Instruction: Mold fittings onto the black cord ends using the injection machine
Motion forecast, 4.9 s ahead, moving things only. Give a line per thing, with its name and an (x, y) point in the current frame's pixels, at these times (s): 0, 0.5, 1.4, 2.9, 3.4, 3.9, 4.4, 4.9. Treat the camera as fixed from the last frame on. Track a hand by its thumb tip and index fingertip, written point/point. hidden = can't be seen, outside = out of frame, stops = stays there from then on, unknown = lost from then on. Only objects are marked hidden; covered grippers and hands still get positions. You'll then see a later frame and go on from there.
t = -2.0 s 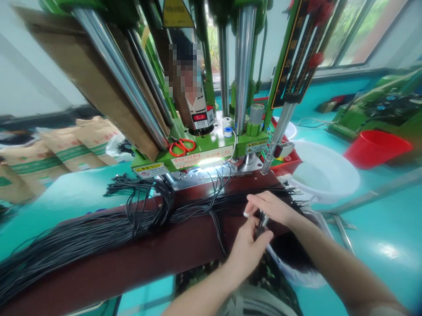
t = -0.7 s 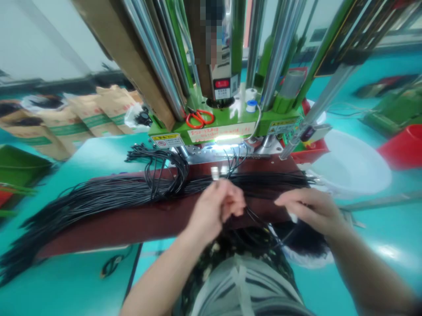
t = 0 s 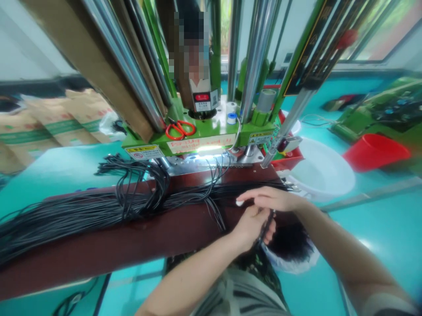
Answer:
slotted metal jig bar: (224, 169) (225, 168) (261, 188) (254, 185) (254, 185) (250, 189) stops
small bunch of black cords: (266, 226) (237, 209) (251, 212) (250, 211) (233, 211) (247, 214) (246, 214) (237, 215)
left hand: (273, 204)/(274, 215) (242, 191)/(240, 197) (266, 212)/(257, 216) (262, 205)/(258, 213) (242, 193)/(243, 198) (256, 203)/(251, 213) (256, 201)/(248, 213) (237, 193)/(237, 206)
right hand: (252, 199)/(238, 198) (247, 168)/(240, 163) (273, 199)/(261, 198) (270, 203)/(262, 196) (269, 203)/(261, 196) (267, 206)/(259, 199) (263, 210)/(256, 201) (265, 206)/(259, 199)

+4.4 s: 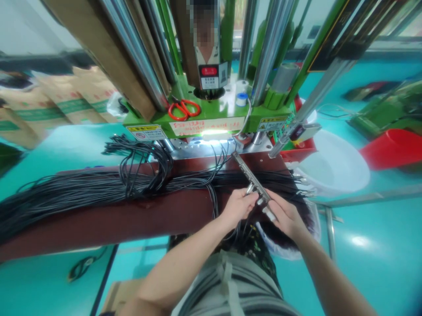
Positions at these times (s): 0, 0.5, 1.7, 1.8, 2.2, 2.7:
small bunch of black cords: (249, 204) (240, 204) (245, 213) (245, 213) (243, 214) (242, 193)
left hand: (261, 192)/(252, 203) (241, 181)/(240, 195) (245, 182)/(244, 199) (245, 181)/(243, 199) (242, 182)/(237, 195) (269, 222)/(266, 225)

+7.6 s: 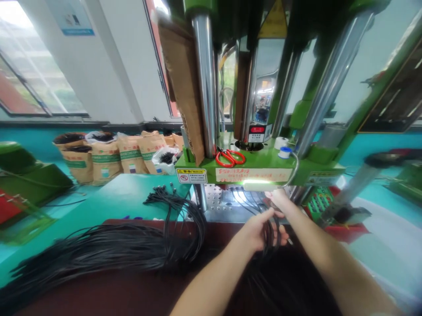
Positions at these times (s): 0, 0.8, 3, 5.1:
slotted metal jig bar: hidden (272, 255) (271, 244) (245, 190)
slotted metal jig bar: (254, 193) (257, 192) (249, 222) (249, 222)
small bunch of black cords: hidden (282, 277) (289, 285) (254, 209)
small bunch of black cords: (269, 228) (257, 249) (188, 237) hidden
left hand: (271, 207)/(281, 217) (289, 307)/outside (262, 297)/(254, 286) unknown
right hand: (265, 178)/(262, 181) (281, 193)/(283, 197) (298, 236)/(291, 237) (260, 193)/(259, 194)

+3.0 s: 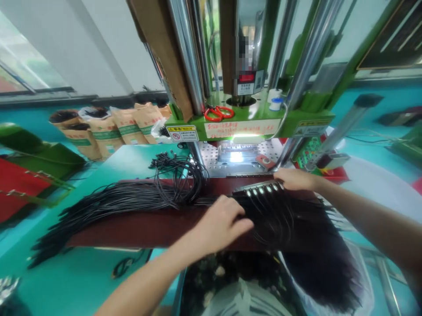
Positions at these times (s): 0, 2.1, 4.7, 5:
slotted metal jig bar: (257, 186) (239, 148) hidden hidden
small bunch of black cords: (267, 209) (248, 166) (250, 169) (250, 169)
right hand: (284, 183)/(279, 184) (255, 152)/(254, 154) (242, 153)/(241, 150) (241, 152)/(241, 151)

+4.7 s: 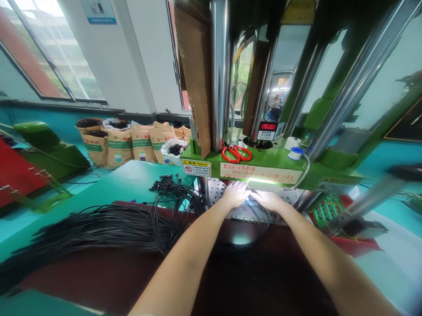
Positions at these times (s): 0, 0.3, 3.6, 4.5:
small bunch of black cords: (258, 213) (258, 213) (266, 235) (266, 235)

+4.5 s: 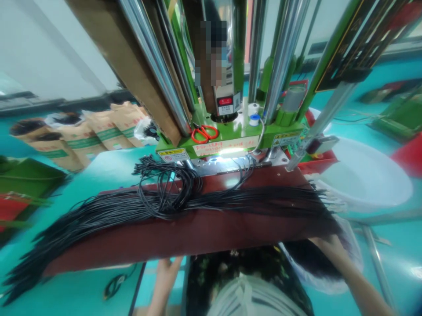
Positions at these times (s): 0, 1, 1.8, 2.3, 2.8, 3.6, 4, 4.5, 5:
slotted metal jig bar: (236, 170) (236, 170) (236, 170) (236, 170) (236, 170) (236, 170) (236, 170) (244, 172) (276, 184)
small bunch of black cords: hidden hidden (309, 240) (309, 238) (300, 242) (285, 233) (274, 222) (249, 216) (267, 217)
left hand: (183, 250)/(178, 244) (264, 221)/(258, 219) (271, 202)/(270, 200) (268, 200)/(270, 203) (298, 283)/(291, 280) (293, 216)/(294, 225) (280, 203)/(278, 211) (256, 199)/(251, 206) (282, 211)/(273, 216)
right hand: (307, 231)/(309, 227) (320, 257)/(310, 243) (315, 224)/(306, 225) (313, 222)/(305, 220) (280, 250)/(262, 241) (283, 204)/(264, 187) (272, 200)/(254, 183) (269, 173)/(261, 170) (292, 205)/(287, 205)

